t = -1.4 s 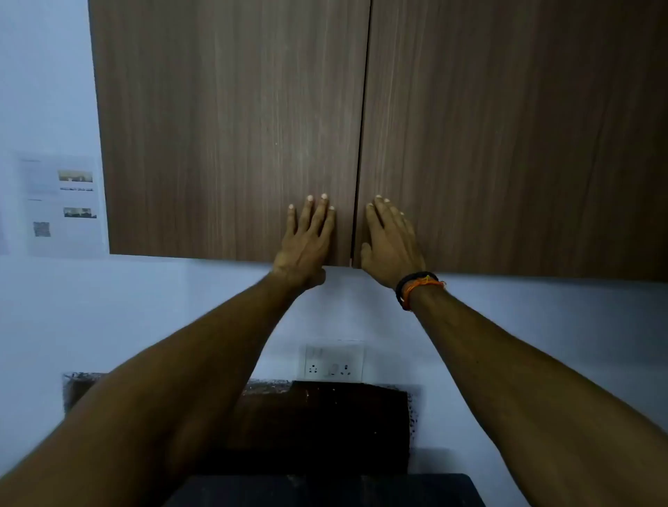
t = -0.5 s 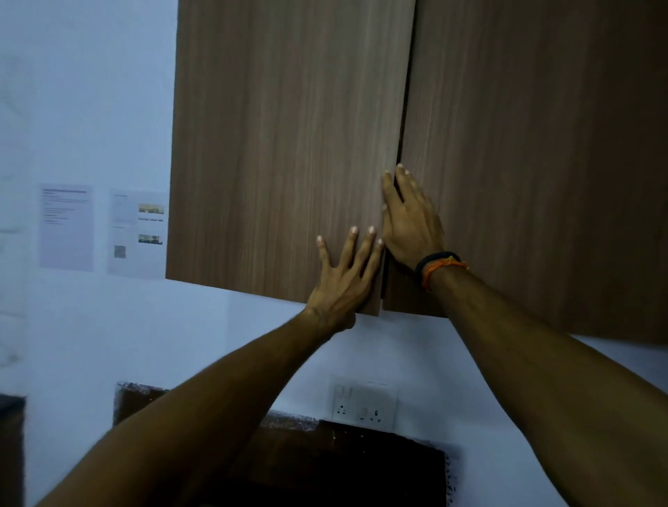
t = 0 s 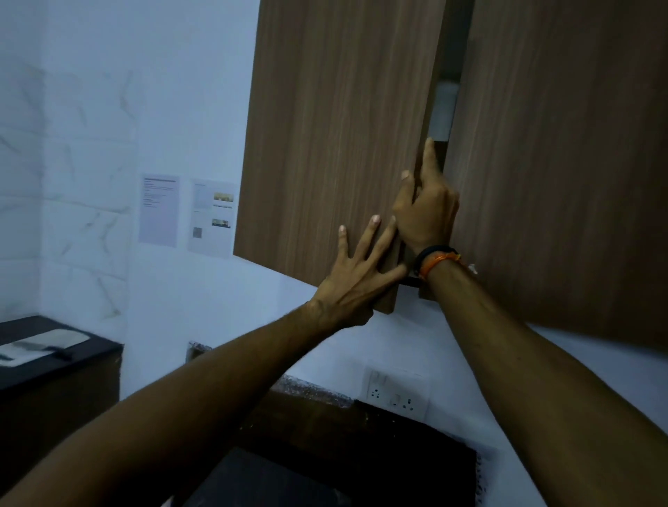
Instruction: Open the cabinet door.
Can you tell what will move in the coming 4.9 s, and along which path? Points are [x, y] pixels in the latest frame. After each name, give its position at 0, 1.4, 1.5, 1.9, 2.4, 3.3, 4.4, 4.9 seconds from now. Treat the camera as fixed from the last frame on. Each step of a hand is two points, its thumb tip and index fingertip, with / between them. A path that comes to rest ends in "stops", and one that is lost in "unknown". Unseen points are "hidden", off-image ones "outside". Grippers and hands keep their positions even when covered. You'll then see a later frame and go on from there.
left-hinged wooden cabinet door: [339, 146] [190, 86] [172, 87] [155, 94] [153, 113] [110, 148] stops
right-hinged wooden cabinet door: [558, 172] [558, 172] [558, 172] [558, 172] [558, 172] [558, 172] [544, 160] [537, 160]
left hand: [367, 307]/[407, 251] [83, 259]/[43, 178] [88, 254]/[4, 171] [40, 245]/outside [21, 249]/outside [293, 292]/[298, 246] [440, 269]/[430, 238] [461, 267]/[457, 258]
right hand: [409, 172]/[431, 142] [87, 98]/[119, 54] [57, 111]/[87, 55] [46, 164]/[45, 97] [82, 182]/[56, 111] [374, 225]/[369, 188] [458, 236]/[467, 194] [453, 203]/[504, 162]

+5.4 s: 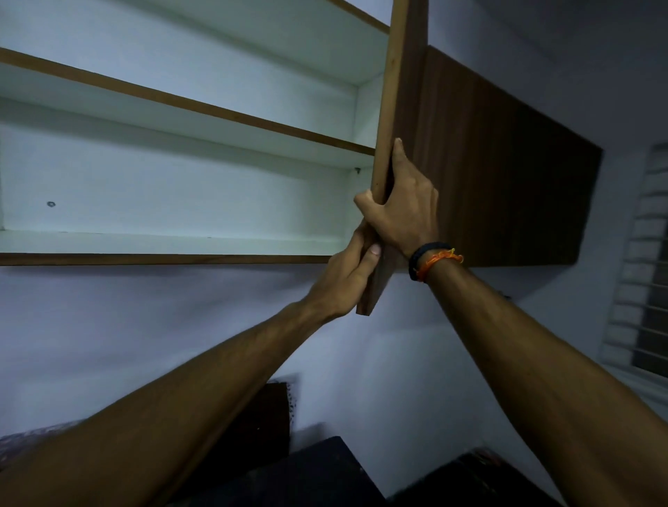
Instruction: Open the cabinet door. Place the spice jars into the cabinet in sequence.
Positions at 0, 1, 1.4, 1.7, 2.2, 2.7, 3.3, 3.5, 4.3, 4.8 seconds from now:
right-hinged wooden cabinet door: [399, 146] [504, 173] [503, 186] [499, 193] [499, 201] stops
left hand: [378, 242]/[374, 216] [536, 301]/[548, 245] [516, 306]/[546, 249] [513, 305]/[540, 249] [418, 308]/[430, 271] [277, 346]/[279, 305] outside/[131, 487] outside outside outside
right hand: [362, 187]/[402, 139] [573, 205]/[622, 171] [580, 215]/[618, 176] [575, 216]/[615, 177] [472, 249]/[471, 211] [309, 302]/[304, 271] [167, 497]/[158, 461] outside outside outside

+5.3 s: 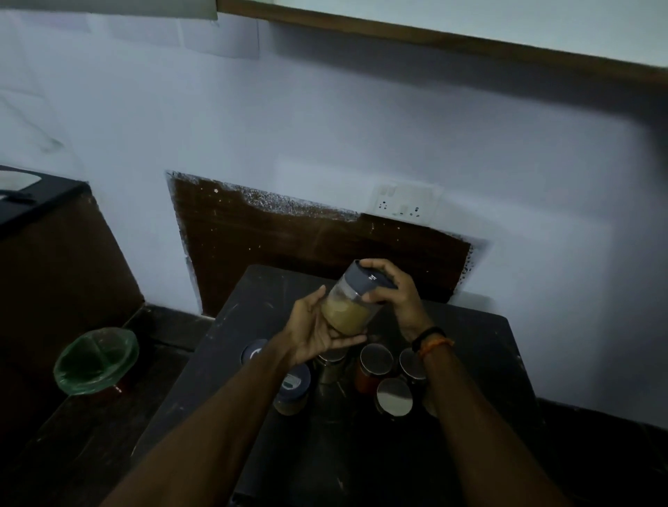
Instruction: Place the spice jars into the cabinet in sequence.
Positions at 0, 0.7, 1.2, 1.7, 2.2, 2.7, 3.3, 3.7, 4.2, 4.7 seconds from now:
grey-lidded coriander powder jar: [353, 298] [388, 226] [394, 190] [404, 43] outside outside outside outside outside outside
left hand: [328, 289]/[354, 300] [362, 231]/[370, 228] [382, 206]/[378, 184] [381, 60]/[384, 46] outside outside [321, 22]/[326, 11] [323, 20]/[332, 3] [322, 16]/[299, 22] [323, 16]/[308, 9]
right hand: [365, 296]/[362, 267] [399, 201]/[397, 191] [408, 148]/[401, 149] outside outside outside outside outside outside outside

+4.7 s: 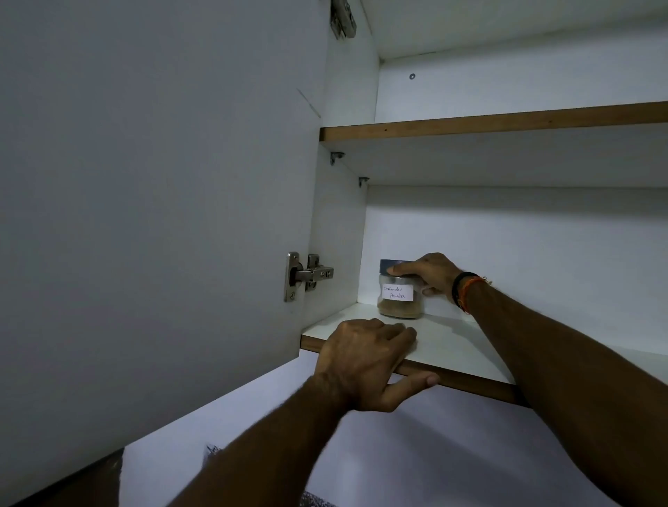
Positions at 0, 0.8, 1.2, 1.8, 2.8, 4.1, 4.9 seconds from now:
grey-lidded coriander powder jar: [401, 290] [386, 287] stops
left hand: [433, 368]/[406, 340] [433, 371]/[413, 320] [431, 366]/[389, 356] [435, 365]/[403, 347] outside outside outside
right hand: [390, 269]/[401, 278] [379, 272]/[397, 273] [386, 258]/[408, 254] [427, 250]/[441, 267] outside unknown

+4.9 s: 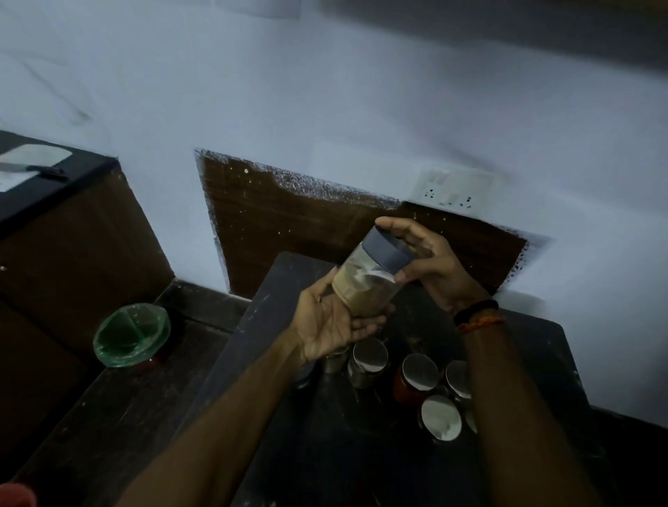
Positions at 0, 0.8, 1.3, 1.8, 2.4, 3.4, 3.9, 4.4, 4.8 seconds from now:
grey-lidded garam masala jar: [371, 273] [404, 210] [415, 191] [451, 98] outside outside outside stops
left hand: [342, 271]/[384, 290] [397, 244]/[375, 209] [393, 212]/[396, 200] [424, 127]/[421, 121] outside outside outside outside outside
right hand: [396, 280]/[381, 227] [415, 185]/[425, 173] [429, 157]/[422, 154] [470, 51]/[461, 51] outside outside outside outside outside

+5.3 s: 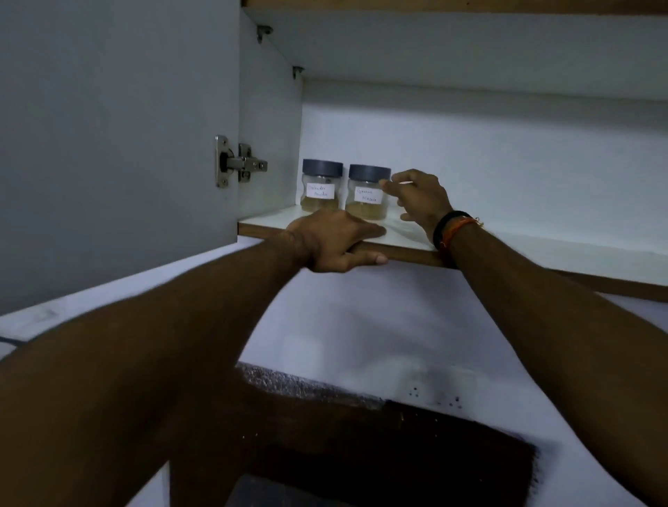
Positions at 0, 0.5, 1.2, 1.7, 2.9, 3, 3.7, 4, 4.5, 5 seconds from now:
left hand: [384, 254]/[380, 231] [370, 283]/[372, 242] outside outside outside outside outside outside outside/[344, 493] [428, 478]/[377, 357]
right hand: [381, 181]/[392, 181] [404, 265]/[402, 250] outside outside outside outside outside/[379, 502] outside/[380, 506] outside/[378, 480] [438, 392]/[417, 347]

